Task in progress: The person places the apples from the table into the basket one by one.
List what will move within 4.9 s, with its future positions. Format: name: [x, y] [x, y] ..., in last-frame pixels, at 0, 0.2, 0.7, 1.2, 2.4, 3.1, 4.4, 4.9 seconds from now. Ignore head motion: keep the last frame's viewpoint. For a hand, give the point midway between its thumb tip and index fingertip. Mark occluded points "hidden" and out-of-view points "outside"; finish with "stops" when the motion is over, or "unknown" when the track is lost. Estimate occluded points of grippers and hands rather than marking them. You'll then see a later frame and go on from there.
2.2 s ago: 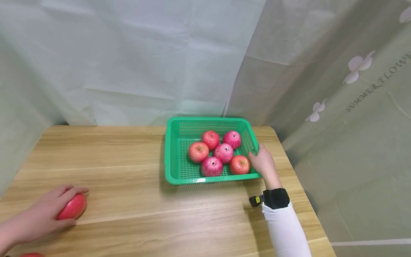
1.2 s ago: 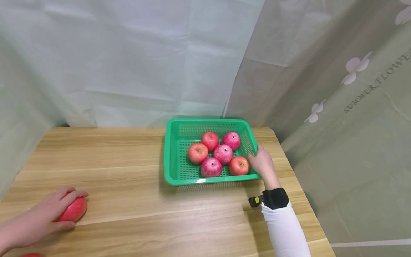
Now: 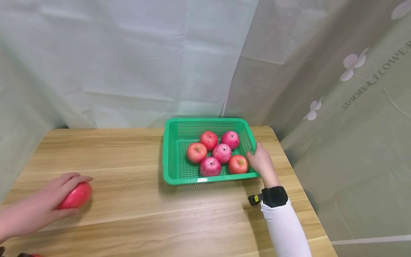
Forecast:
red apple: [76, 195] [81, 192] [107, 181] [130, 170] [164, 147] [174, 140] [183, 139] [184, 139]
left hand: [78, 199] [83, 196] [107, 185] [128, 173] [161, 148] [169, 144] [180, 141] [180, 140]

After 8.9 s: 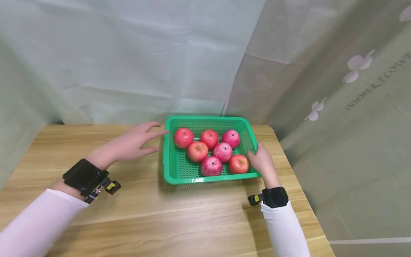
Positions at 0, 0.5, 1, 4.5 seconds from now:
left hand: [155, 142] [131, 154] [90, 179] unknown

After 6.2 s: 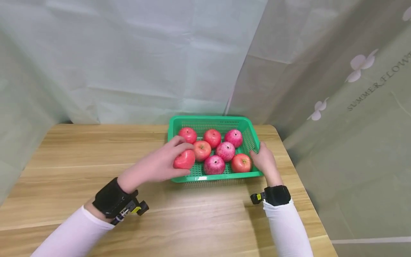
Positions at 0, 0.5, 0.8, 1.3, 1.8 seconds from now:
red apple: [184, 159] [191, 162] [191, 164] stops

